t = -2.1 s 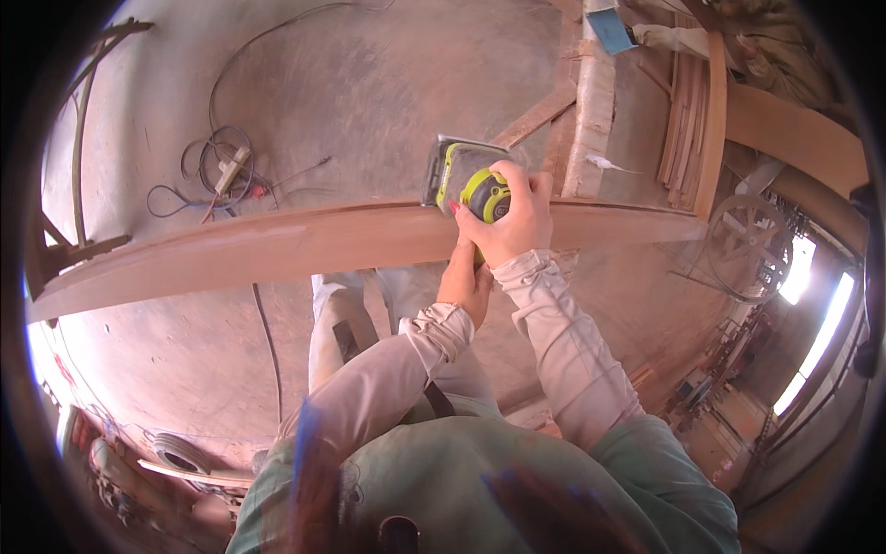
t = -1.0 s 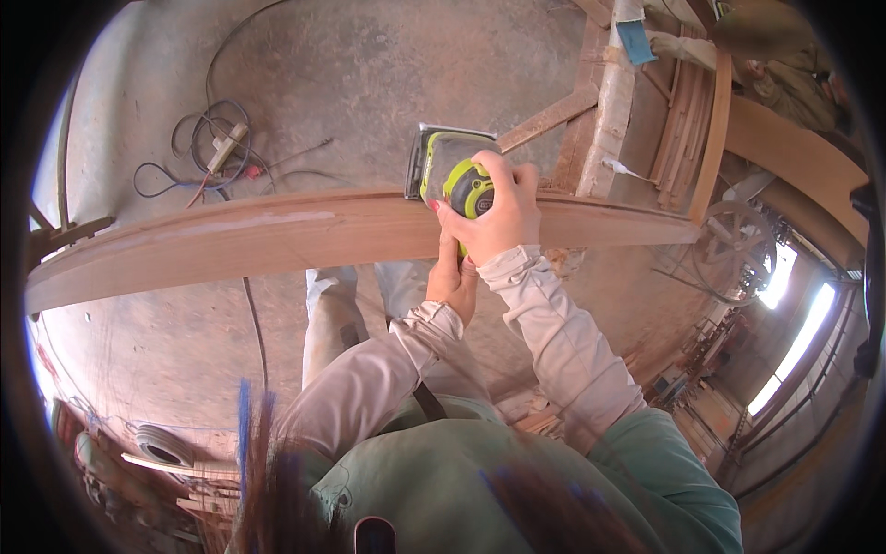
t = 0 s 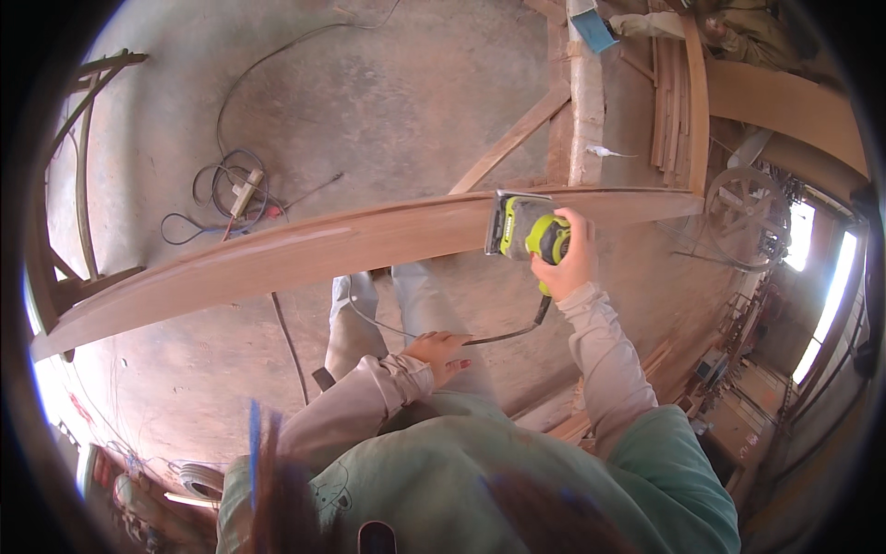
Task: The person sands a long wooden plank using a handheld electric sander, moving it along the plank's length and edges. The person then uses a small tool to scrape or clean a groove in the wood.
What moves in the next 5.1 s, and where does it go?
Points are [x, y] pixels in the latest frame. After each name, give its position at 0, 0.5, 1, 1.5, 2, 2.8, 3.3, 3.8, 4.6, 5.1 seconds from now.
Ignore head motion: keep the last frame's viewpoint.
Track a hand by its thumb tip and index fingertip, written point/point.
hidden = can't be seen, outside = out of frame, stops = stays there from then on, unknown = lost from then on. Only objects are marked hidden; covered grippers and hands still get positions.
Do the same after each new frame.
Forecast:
green and grey electric sander: [529, 231] [333, 266] [595, 249] [575, 299] [558, 317] [558, 313] [588, 288] [555, 224] [570, 219] [605, 225]
long curved wooden plank: [377, 238] [377, 238] [377, 238] [377, 238] [461, 239] [461, 245] [456, 234] [438, 236] [448, 236] [450, 237]
left hand: [466, 362]/[468, 336] [414, 372]/[414, 348] [338, 320]/[340, 303] [361, 204]/[363, 186] [468, 200]/[448, 199] [413, 208]/[421, 203] [385, 199]/[386, 184] [380, 217]/[373, 209] [380, 221]/[376, 219] [384, 221]/[379, 219]
right hand: [535, 254]/[555, 212] [334, 313]/[307, 283] [600, 268]/[622, 240] [580, 327]/[603, 303] [563, 340]/[584, 316] [565, 336]/[583, 311] [590, 314]/[614, 288] [545, 266]/[564, 221] [561, 247]/[585, 212] [604, 240]/[631, 222]

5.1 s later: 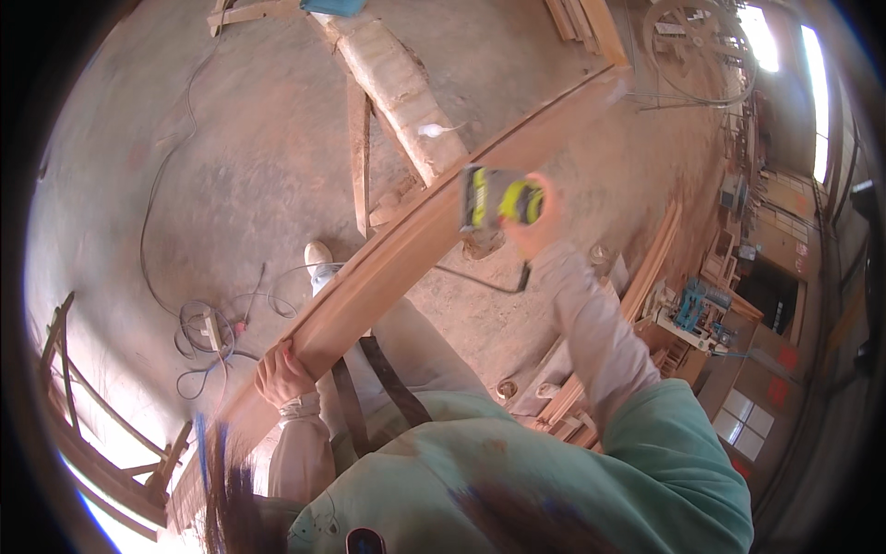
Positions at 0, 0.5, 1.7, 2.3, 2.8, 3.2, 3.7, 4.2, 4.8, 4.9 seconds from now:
green and grey electric sander: [500, 202] [536, 163] [553, 130] [481, 133] [472, 141] [465, 150] [427, 182] [457, 161] [402, 206] [409, 200]
long curved wooden plank: [363, 291] [379, 275] [394, 257] [385, 263] [382, 259] [380, 264] [376, 265] [375, 267] stops
small white glue bottle: [432, 130] [432, 130] [275, 256] [251, 367] [273, 387] stops
left hand: [288, 348]/[288, 339] [282, 356]/[280, 348] [277, 249]/[266, 240] [245, 352]/[242, 351] [259, 365]/[261, 370] [261, 367]/[263, 366] stops
right hand: [506, 219]/[530, 180] [541, 180]/[557, 139] [574, 149]/[565, 115] [516, 142]/[489, 145] [509, 141]/[484, 159] [500, 152]/[475, 170] [461, 183]/[433, 204] [493, 163]/[467, 179] [435, 203]/[406, 231] [441, 200]/[412, 224]

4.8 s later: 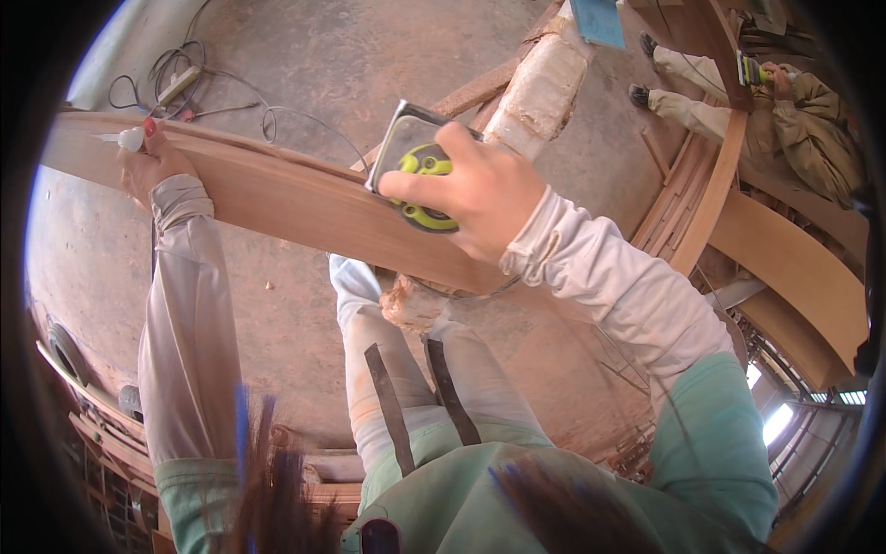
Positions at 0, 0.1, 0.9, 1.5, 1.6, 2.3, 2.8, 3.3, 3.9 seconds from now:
green and grey electric sander: [418, 166] [431, 172] [347, 146] [470, 192] [448, 180] [362, 147] [417, 169] [297, 131] [485, 200]
long curved wooden plank: [305, 202] [302, 202] [287, 194] [290, 198] [291, 197] [283, 194] [282, 197] [269, 190] [293, 196]
right hand: [440, 209]/[391, 186] [449, 214]/[404, 189] [357, 190]/[311, 157] [488, 238]/[452, 209] [470, 230]/[429, 200] [376, 193]/[329, 163] [440, 222]/[399, 187] [334, 158]/[271, 136] [502, 239]/[473, 212]

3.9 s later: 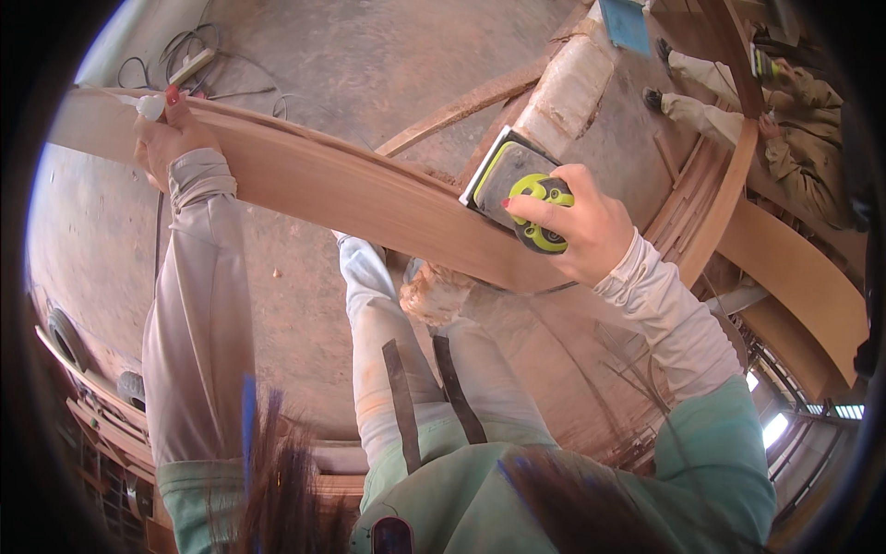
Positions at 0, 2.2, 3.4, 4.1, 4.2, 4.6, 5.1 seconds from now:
green and grey electric sander: [521, 194] [461, 159] [448, 151] [429, 145] [418, 140] stops
right hand: [534, 234]/[511, 205] [482, 201]/[433, 178] [462, 197]/[411, 169] [440, 180]/[384, 163] [433, 178]/[375, 162] [432, 178]/[375, 160] [425, 174]/[367, 155]

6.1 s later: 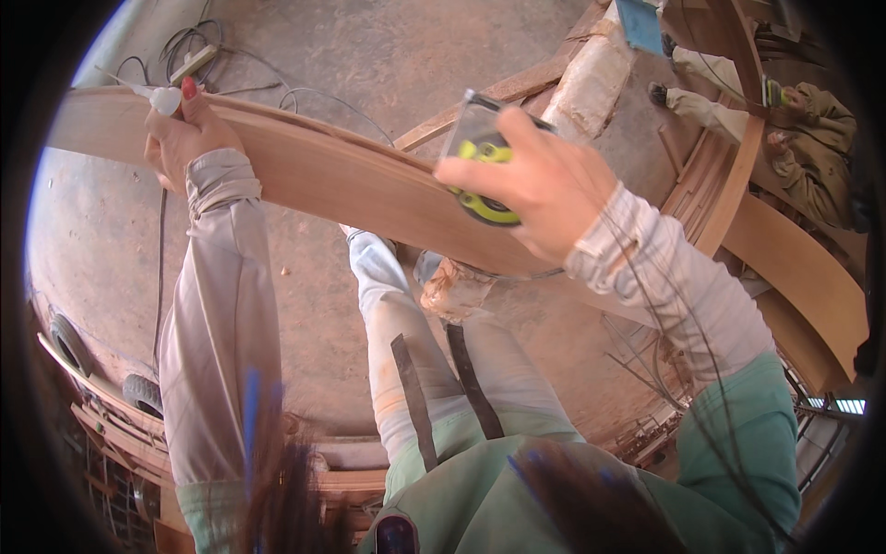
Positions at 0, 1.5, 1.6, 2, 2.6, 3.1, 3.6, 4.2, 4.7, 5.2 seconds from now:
green and grey electric sander: [489, 158] [581, 208] [597, 222] [581, 210] [573, 198] [636, 210] [647, 245] [614, 219] [589, 215] [568, 201]
long curved wooden plank: [328, 176] [360, 193] [362, 195] [365, 197] [363, 199] [374, 215] [376, 220] [374, 222] [375, 217] [366, 216]
small white glue bottle: [165, 101] [147, 108] [147, 109] [141, 107] [136, 109] [119, 119] stops
left hand: [192, 80]/[172, 103] [176, 87]/[172, 109] [173, 90]/[173, 108] [173, 87]/[165, 110] [165, 88]/[167, 107] [151, 89]/[153, 108] [147, 95]/[148, 117] [145, 94]/[151, 108] [147, 89]/[149, 112] [153, 100]/[144, 121]
right hand: [491, 202]/[446, 173] [589, 250]/[565, 221] [605, 259]/[584, 233] [594, 255]/[575, 234] [583, 240]/[574, 211] [641, 243]/[666, 207] [648, 269]/[684, 241] [612, 258]/[618, 232] [599, 252]/[583, 236] [576, 240]/[554, 222]

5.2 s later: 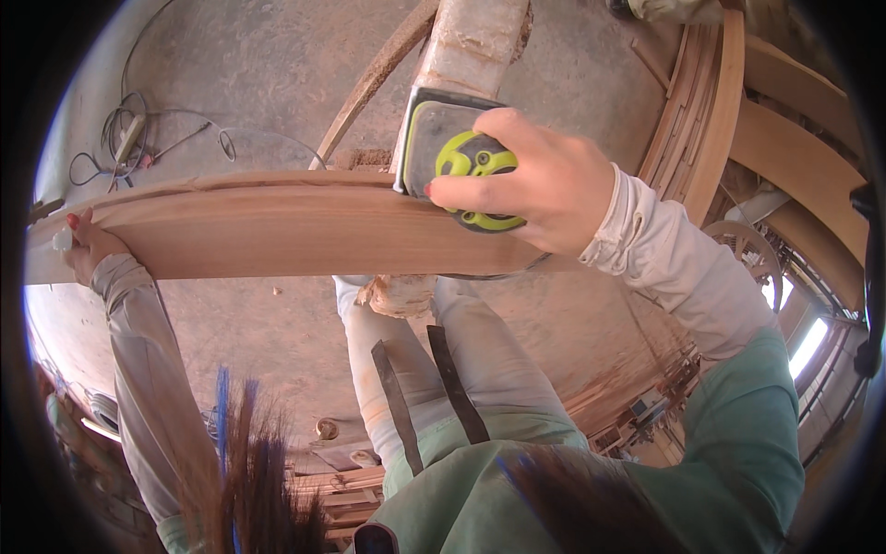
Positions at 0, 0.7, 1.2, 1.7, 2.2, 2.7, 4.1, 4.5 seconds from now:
green and grey electric sander: [458, 158] [440, 155] [424, 156] [429, 159] [445, 157] [433, 154] [530, 171] [556, 182]
right hand: [495, 204]/[433, 196] [476, 202]/[410, 194] [462, 196]/[394, 192] [465, 197]/[397, 196] [483, 197]/[410, 190] [468, 195]/[393, 191] [562, 221]/[516, 200] [584, 229]/[548, 213]

